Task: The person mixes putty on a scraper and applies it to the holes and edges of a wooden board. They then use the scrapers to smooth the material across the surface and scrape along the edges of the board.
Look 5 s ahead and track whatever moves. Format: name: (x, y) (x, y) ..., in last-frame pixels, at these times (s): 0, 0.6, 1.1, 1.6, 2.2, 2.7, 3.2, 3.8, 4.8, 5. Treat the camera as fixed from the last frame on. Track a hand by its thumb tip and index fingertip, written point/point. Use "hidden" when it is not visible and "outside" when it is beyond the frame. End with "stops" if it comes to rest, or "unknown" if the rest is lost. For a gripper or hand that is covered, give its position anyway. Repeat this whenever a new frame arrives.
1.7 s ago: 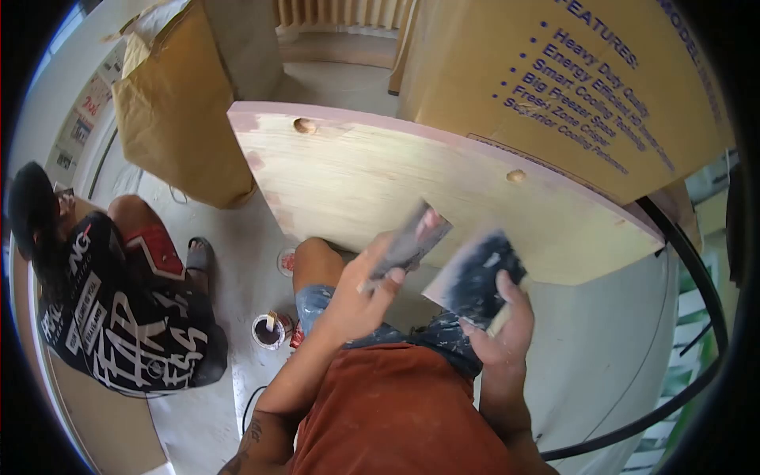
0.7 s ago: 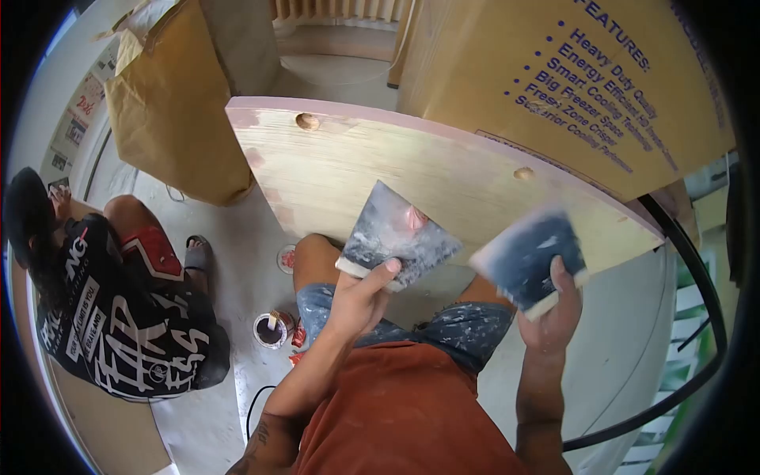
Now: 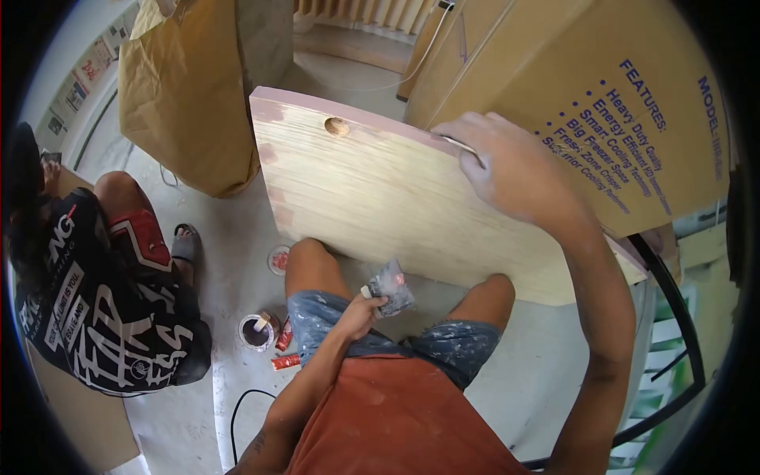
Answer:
silver metal scraper with pink putty: (389, 289) (394, 290) (400, 289) (391, 278) (357, 291) (356, 292) (351, 292) (443, 287) (379, 287) (365, 286)
dark blue-black scraper: (458, 145) (413, 142) (436, 326) (441, 302) (367, 165) (362, 160) (392, 266) (463, 309) (485, 195) (455, 188)
left hand: (387, 295)/(395, 282) (388, 300)/(397, 289) (380, 276)/(406, 268) (368, 301)/(381, 261) (364, 297)/(372, 285) (366, 295)/(374, 283) (340, 280)/(355, 273) (419, 304)/(446, 274) (373, 302)/(381, 287) (359, 287)/(369, 279)
right hand: (472, 153)/(455, 131) (446, 155)/(422, 131) (428, 340)/(434, 308) (473, 305)/(460, 281) (366, 198)/(370, 151) (360, 195)/(360, 145) (386, 290)/(381, 254) (489, 308)/(480, 294) (466, 217)/(497, 187) (441, 208)/(463, 179)

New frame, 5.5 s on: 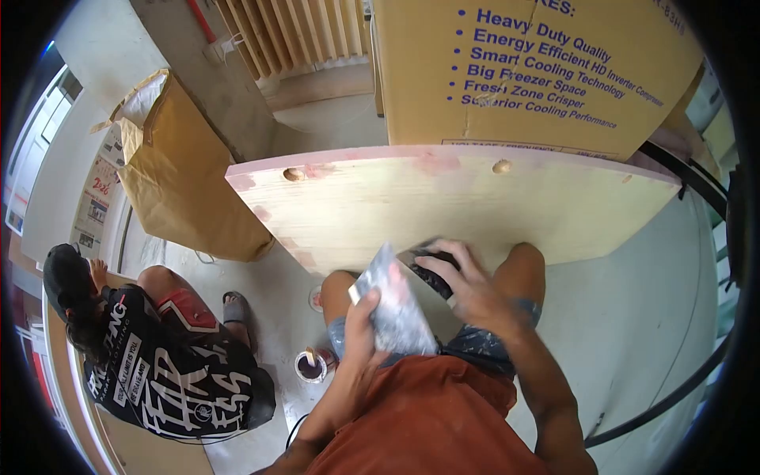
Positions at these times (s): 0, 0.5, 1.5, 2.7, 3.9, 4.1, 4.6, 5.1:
silver metal scraper with pink putty: (394, 305) (393, 311) (454, 296) (478, 291) (465, 309) (456, 302) (514, 272) (491, 294)
dark blue-black scraper: (432, 268) (439, 195) (571, 226) (511, 285) (552, 193) (539, 252) (544, 301) (603, 189)
left hand: (371, 294)/(386, 277) (373, 304)/(388, 291) (433, 319)/(464, 294) (467, 275)/(475, 271) (448, 295)/(456, 282) (446, 290)/(456, 275) (503, 295)/(514, 261) (475, 309)/(504, 286)
right hand: (436, 294)/(426, 263) (474, 204)/(434, 175) (560, 236)/(573, 211) (506, 298)/(513, 268) (573, 209)/(555, 179) (546, 283)/(545, 251) (540, 325)/(554, 299) (592, 201)/(609, 181)

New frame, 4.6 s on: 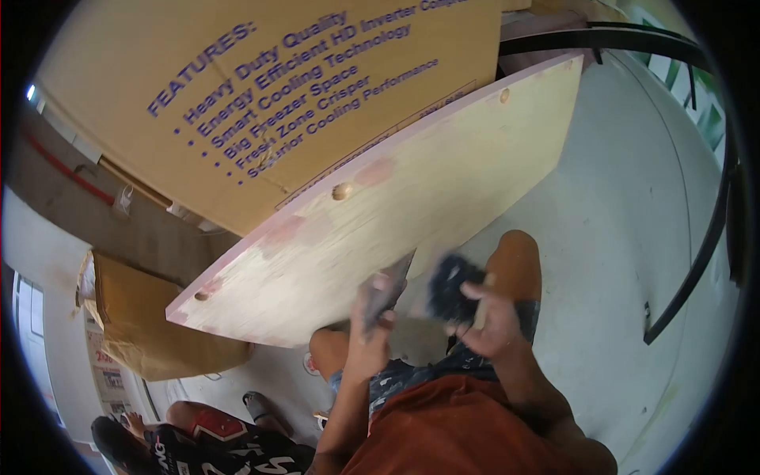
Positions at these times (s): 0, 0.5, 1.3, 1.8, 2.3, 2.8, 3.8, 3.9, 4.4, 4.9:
silver metal scraper with pink putty: (389, 289) (412, 303) (409, 292) (422, 326) (402, 322) (392, 286) (459, 301) (460, 301) (480, 280) (511, 269)
dark blue-black scraper: (454, 290) (464, 133) (455, 179) (458, 132) (424, 292) (503, 276) (503, 119) (506, 115) (518, 145) (517, 166)
left hand: (392, 314)/(383, 279) (406, 324)/(419, 290) (387, 291)/(402, 280) (399, 328)/(408, 303) (379, 316)/(394, 293) (392, 306)/(391, 273) (465, 317)/(461, 304) (465, 316)/(462, 301) (472, 286)/(471, 273) (495, 260)/(491, 246)
right hand: (463, 315)/(467, 281) (459, 153)/(465, 120) (456, 200)/(445, 166) (485, 149)/(446, 129) (454, 314)/(420, 295) (506, 287)/(508, 262) (496, 136)/(505, 109) (497, 134)/(507, 108) (518, 156)/(510, 132) (515, 179)/(513, 153)

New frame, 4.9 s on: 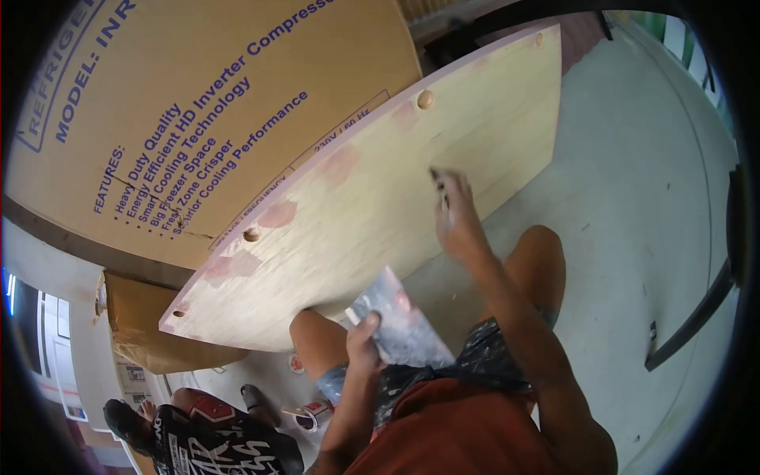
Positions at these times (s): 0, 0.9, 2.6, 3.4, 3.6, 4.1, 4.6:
silver metal scraper with pink putty: (401, 323) (393, 324) (474, 260) (488, 169) (500, 220) (468, 238) (481, 225)
dark blue-black scraper: (441, 190) (415, 132) (477, 81) (532, 183) (526, 119) (506, 82) (526, 81)
left hand: (371, 316)/(387, 292) (372, 320)/(383, 305) (473, 288)/(474, 255) (492, 185)/(488, 179) (474, 198)/(479, 190) (441, 229)/(448, 216) (459, 217)/(466, 204)
right hand: (438, 206)/(433, 175) (420, 158)/(418, 124) (486, 101)/(487, 67) (534, 190)/(523, 158) (532, 139)/(520, 101) (518, 99)/(498, 69) (549, 100)/(514, 77)

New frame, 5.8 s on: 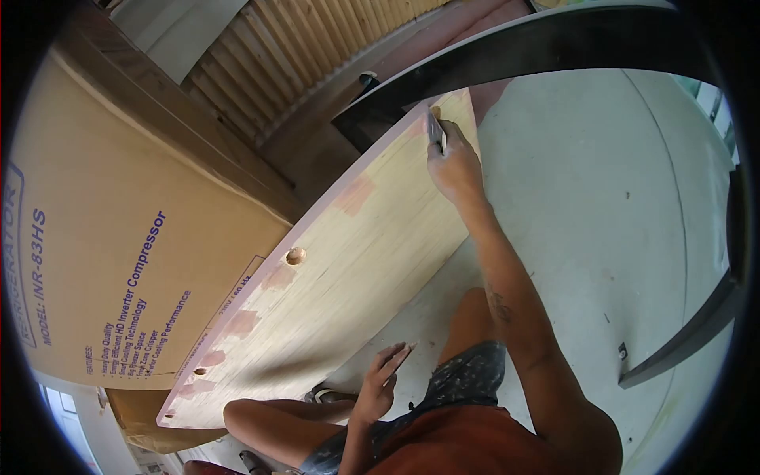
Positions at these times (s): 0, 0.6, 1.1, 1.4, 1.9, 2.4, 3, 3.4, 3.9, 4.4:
silver metal scraper with pink putty: (401, 359) (384, 357) (404, 340) (408, 342) (412, 302) (413, 351) (400, 351) (392, 351) (423, 303) (371, 383)
dark blue-black scraper: (435, 129) (426, 129) (459, 186) (428, 317) (471, 310) (480, 105) (477, 98) (458, 103) (436, 342) (448, 347)
left hand: (393, 377)/(408, 348) (383, 376)/(392, 347) (386, 342)/(391, 323) (383, 330)/(397, 320) (402, 338)/(431, 306) (404, 367)/(424, 341) (394, 367)/(410, 341) (386, 372)/(393, 352) (407, 317)/(427, 309) (364, 401)/(363, 374)
right hand: (434, 144)/(438, 126) (423, 141)/(433, 122) (457, 207)/(448, 181) (425, 337)/(421, 308) (469, 339)/(480, 303) (479, 109)/(482, 105) (472, 101)/(477, 94) (458, 108)/(465, 93) (450, 347)/(440, 321) (448, 367)/(446, 347)

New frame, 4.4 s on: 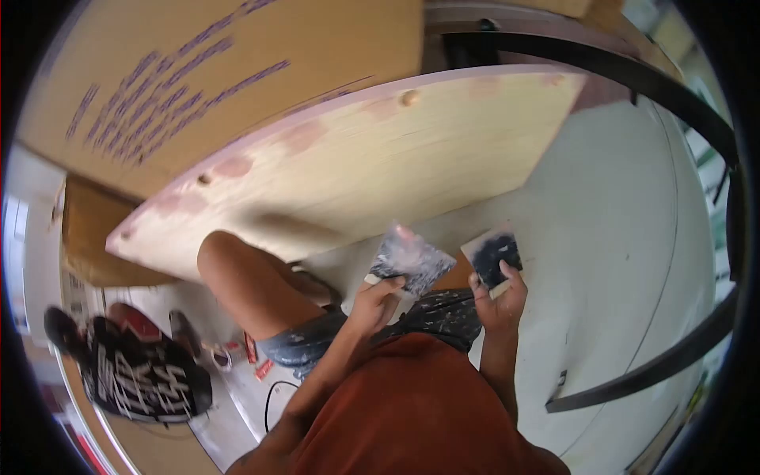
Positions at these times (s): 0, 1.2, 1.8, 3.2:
silver metal scraper with pink putty: (408, 260) (263, 363) (267, 358) (271, 320)
dark blue-black scraper: (493, 256) (312, 279) (314, 261) (272, 329)
left hand: (395, 277)/(400, 249) (256, 375)/(265, 354) (260, 358)/(269, 354) (260, 313)/(268, 310)
right hand: (485, 276)/(490, 257) (309, 287)/(309, 276) (311, 270)/(315, 258) (277, 325)/(263, 312)

